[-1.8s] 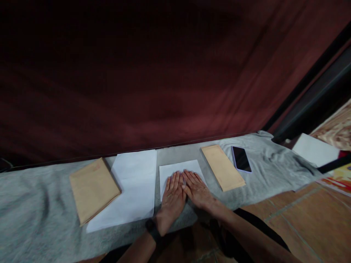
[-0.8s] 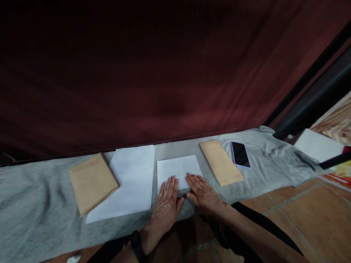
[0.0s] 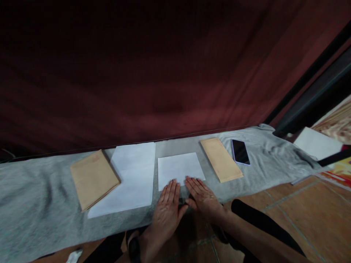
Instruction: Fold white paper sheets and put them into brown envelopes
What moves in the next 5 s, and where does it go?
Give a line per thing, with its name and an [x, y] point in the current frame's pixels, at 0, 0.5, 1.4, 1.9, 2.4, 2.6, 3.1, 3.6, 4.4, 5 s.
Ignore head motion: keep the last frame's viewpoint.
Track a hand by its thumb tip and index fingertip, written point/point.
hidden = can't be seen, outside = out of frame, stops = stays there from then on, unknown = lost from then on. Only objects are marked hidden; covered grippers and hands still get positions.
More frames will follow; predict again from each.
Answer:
folded white paper sheet: [180, 170] [180, 171] [180, 169] [180, 170] [180, 170] [180, 170] [181, 166] [170, 152] [176, 166] [176, 168]
left hand: [186, 205]/[180, 186] [181, 188]/[181, 174] [177, 171]/[180, 160] [172, 169]/[168, 159] [169, 173]/[166, 161] [176, 177]/[174, 165] [183, 182]/[179, 164] [166, 155]/[168, 153] [170, 161]/[166, 155] [187, 180]/[185, 167]
right hand: [188, 199]/[185, 183] [187, 185]/[186, 173] [180, 167]/[178, 159] [186, 162]/[189, 153] [195, 164]/[196, 157] [197, 164]/[198, 161] [196, 158]/[198, 163] [197, 153]/[193, 154] [190, 173]/[191, 170] [188, 177]/[188, 176]

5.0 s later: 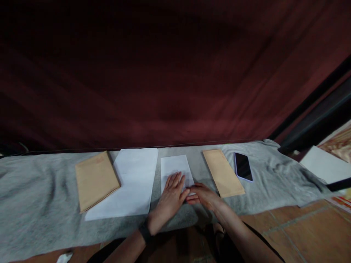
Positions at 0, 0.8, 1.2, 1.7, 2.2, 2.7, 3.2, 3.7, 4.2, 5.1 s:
left hand: [187, 191]/[186, 177] [185, 198]/[186, 188] [177, 180]/[175, 169] [169, 178]/[166, 169] [163, 184]/[167, 174] [184, 174]/[182, 165] [171, 170]/[167, 161] [182, 201]/[179, 185] [170, 201]/[166, 187] [177, 191]/[174, 178]
right hand: [188, 188]/[188, 187] [184, 182]/[180, 177] [182, 179]/[180, 170] [186, 176]/[187, 166] [179, 190]/[178, 176] [179, 191]/[179, 179] [185, 189]/[187, 175] [183, 201]/[180, 186] [194, 196]/[194, 183] [192, 171]/[194, 164]

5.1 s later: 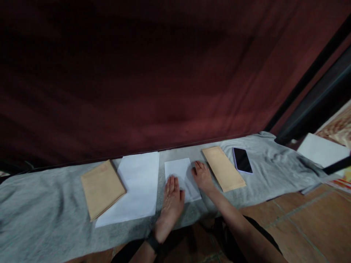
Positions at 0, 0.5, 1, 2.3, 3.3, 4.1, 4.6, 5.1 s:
left hand: [181, 191]/[177, 178] [170, 178]/[165, 173] [168, 173]/[171, 169] [171, 198]/[178, 186] [184, 190]/[186, 178] [184, 189]/[183, 176] [180, 197]/[176, 182] [186, 210]/[188, 193]
right hand: [193, 170]/[194, 163] [195, 172]/[193, 170] [193, 163]/[187, 163] [200, 174]/[197, 167] [182, 183]/[179, 174] [190, 186]/[189, 174] [195, 195]/[197, 180] [191, 209]/[190, 193]

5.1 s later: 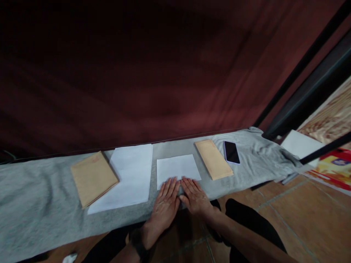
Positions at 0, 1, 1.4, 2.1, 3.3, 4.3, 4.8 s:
left hand: [177, 197]/[180, 182] [173, 177]/[173, 167] [174, 169]/[175, 160] [177, 182]/[176, 170] [173, 187]/[169, 175] [184, 188]/[181, 174] [182, 183]/[179, 172]
right hand: [182, 196]/[181, 182] [180, 168]/[178, 162] [180, 167]/[179, 160] [181, 181]/[180, 169] [196, 171]/[196, 169] [196, 170]/[194, 170] [196, 171]/[194, 172]

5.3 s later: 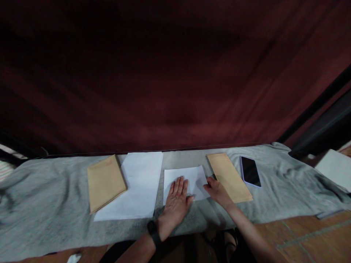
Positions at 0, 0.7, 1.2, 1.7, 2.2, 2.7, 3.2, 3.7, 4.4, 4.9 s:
folded white paper sheet: [186, 184] [184, 185] [186, 184] [186, 185] [186, 185] [185, 185] [186, 183] [199, 158] [185, 189] [185, 191]
left hand: [190, 198]/[187, 182] [180, 188]/[171, 174] [191, 201]/[187, 184] [184, 188]/[185, 176] [182, 183]/[176, 172] [184, 193]/[182, 178] [187, 195]/[182, 181] [181, 180]/[174, 166] [189, 190]/[193, 181] [187, 182]/[190, 173]
right hand: [207, 186]/[205, 187] [206, 187]/[205, 187] [207, 187]/[206, 186] [190, 186]/[187, 176] [192, 180]/[195, 169] [196, 181]/[200, 171] [205, 179]/[203, 179] [214, 165]/[211, 165] [190, 212]/[183, 207] [189, 218]/[182, 212]

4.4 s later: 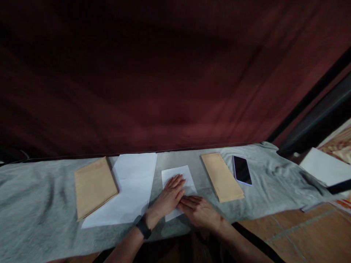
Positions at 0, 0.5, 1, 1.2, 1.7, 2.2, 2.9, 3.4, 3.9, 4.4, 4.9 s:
folded white paper sheet: [179, 190] [179, 191] [179, 192] [180, 190] [180, 189] [179, 187] [179, 185] [178, 177] stops
left hand: [183, 191]/[187, 181] [181, 182]/[184, 173] [179, 204]/[182, 189] [173, 232]/[182, 201] [157, 208]/[176, 196] [163, 204]/[174, 198] [169, 204]/[172, 202] [167, 183]/[168, 186] [166, 183]/[167, 185] [165, 182]/[165, 185] [168, 180]/[165, 180]
right hand: [184, 212]/[176, 208] [183, 218]/[176, 213] [193, 215]/[182, 202] [200, 210]/[186, 199] [205, 206]/[189, 195] [200, 199]/[188, 194] [195, 198]/[189, 196] [193, 181]/[191, 176] [188, 182]/[185, 172] [178, 193]/[178, 178] [178, 193]/[179, 176]

